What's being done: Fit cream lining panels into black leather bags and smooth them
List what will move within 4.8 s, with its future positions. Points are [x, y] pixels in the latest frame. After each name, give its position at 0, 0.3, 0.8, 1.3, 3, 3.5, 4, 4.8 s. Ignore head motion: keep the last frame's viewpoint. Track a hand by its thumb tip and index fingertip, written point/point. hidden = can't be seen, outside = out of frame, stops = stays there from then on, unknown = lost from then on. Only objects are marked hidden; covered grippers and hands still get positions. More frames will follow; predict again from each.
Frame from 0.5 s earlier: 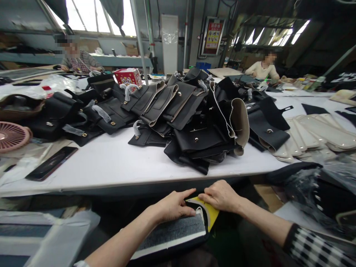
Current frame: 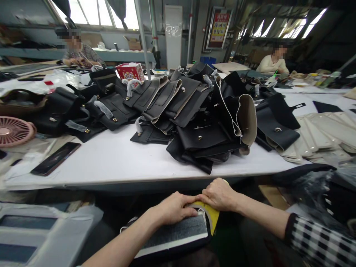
yellow scraper tool: [211, 210] [212, 214] [209, 228] [221, 222] [144, 209] [126, 217] [128, 218] [131, 217]
black leather bag: [174, 234] [173, 234] [166, 242] [171, 236] [166, 231] [164, 232] [162, 234] [153, 238]
left hand: [198, 214]/[205, 204] [198, 213]/[198, 213] [198, 217]/[200, 217] [199, 215]/[200, 208] [138, 211]/[142, 213] unknown
right hand: [198, 195]/[210, 198] [198, 195]/[207, 201] [199, 206]/[207, 214] [217, 204]/[226, 225] [124, 203]/[143, 204] [94, 233]/[121, 214] [96, 234]/[121, 216] [101, 230]/[124, 218]

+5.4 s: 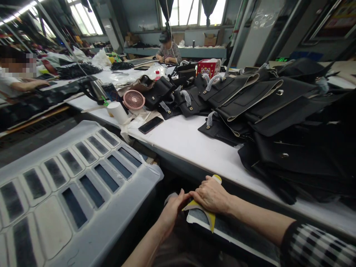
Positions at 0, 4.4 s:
yellow scraper tool: [206, 206] outside
black leather bag: [228, 234] [280, 260]
left hand: [185, 190]/[196, 196] [206, 177]/[208, 179]
right hand: [191, 193]/[202, 201] outside/[214, 261]

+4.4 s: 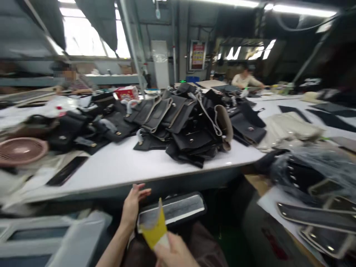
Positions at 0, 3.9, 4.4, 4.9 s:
yellow scraper tool: [157, 234] [161, 164] stops
black studded base panel: hidden [189, 207] [169, 218] [169, 211]
left hand: [135, 186]/[143, 187] [145, 228]/[142, 209] [134, 224]/[136, 237] [137, 212]/[132, 227]
right hand: [153, 240]/[152, 247] [212, 192]/[216, 188] [195, 202]/[197, 205] [196, 196]/[203, 205]

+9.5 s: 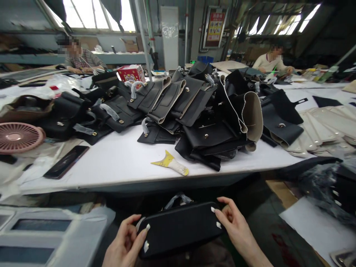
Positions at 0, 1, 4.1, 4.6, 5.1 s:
black leather bag: [178, 205] [173, 246] hidden hidden hidden
right hand: [216, 208]/[217, 201] [191, 218]/[188, 201] unknown

